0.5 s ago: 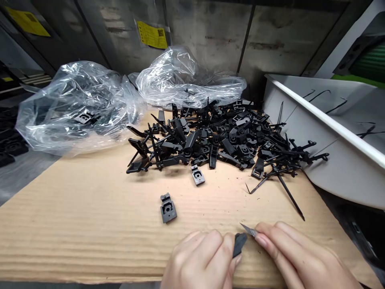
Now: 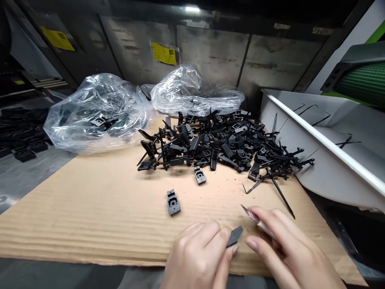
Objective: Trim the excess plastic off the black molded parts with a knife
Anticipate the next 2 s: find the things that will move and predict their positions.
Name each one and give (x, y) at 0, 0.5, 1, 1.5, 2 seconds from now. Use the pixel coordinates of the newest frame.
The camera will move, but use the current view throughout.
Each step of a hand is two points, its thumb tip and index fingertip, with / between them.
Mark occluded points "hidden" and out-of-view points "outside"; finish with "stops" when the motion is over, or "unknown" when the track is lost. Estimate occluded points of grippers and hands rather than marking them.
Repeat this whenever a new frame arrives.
white-handled trimming knife: (255, 219) (263, 235) (246, 229) (248, 228) (269, 242)
left hand: (229, 243)/(234, 249) (221, 229)/(230, 233) (221, 222)/(226, 239) (221, 225)/(226, 240) (223, 224)/(227, 241)
right hand: (251, 236)/(244, 214) (275, 250)/(260, 231) (269, 241)/(249, 226) (280, 244)/(255, 231) (275, 252)/(249, 229)

